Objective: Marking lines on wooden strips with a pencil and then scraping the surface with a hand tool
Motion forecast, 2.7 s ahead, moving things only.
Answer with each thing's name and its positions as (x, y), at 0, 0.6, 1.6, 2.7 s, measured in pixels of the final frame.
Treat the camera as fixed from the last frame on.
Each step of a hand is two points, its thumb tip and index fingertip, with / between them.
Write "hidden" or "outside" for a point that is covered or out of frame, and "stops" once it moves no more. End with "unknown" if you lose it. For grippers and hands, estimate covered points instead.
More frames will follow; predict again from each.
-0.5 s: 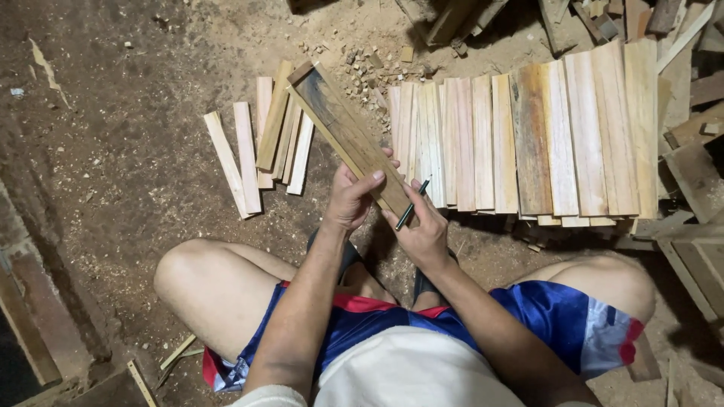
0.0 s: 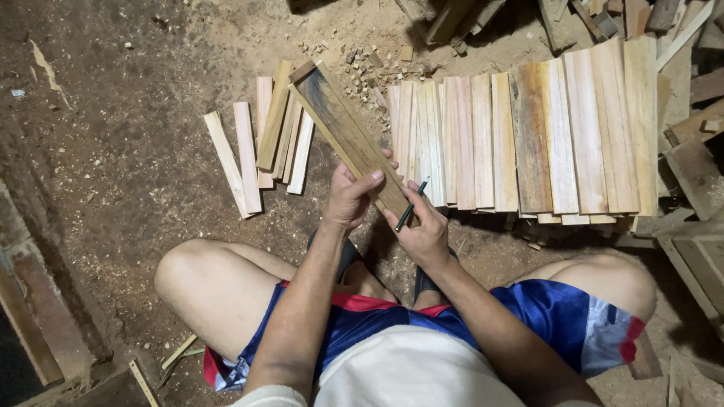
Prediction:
long wooden board with edge strips: (354, 141) (389, 160) (353, 138) (362, 138)
dark green pencil: (412, 206) (429, 143) (422, 193) (416, 205)
left hand: (382, 174)/(374, 151) (412, 198)/(406, 168) (388, 166)/(382, 143) (390, 174)/(389, 149)
right hand: (384, 211)/(401, 189) (433, 116)/(406, 120) (390, 205)/(410, 176) (390, 208)/(405, 187)

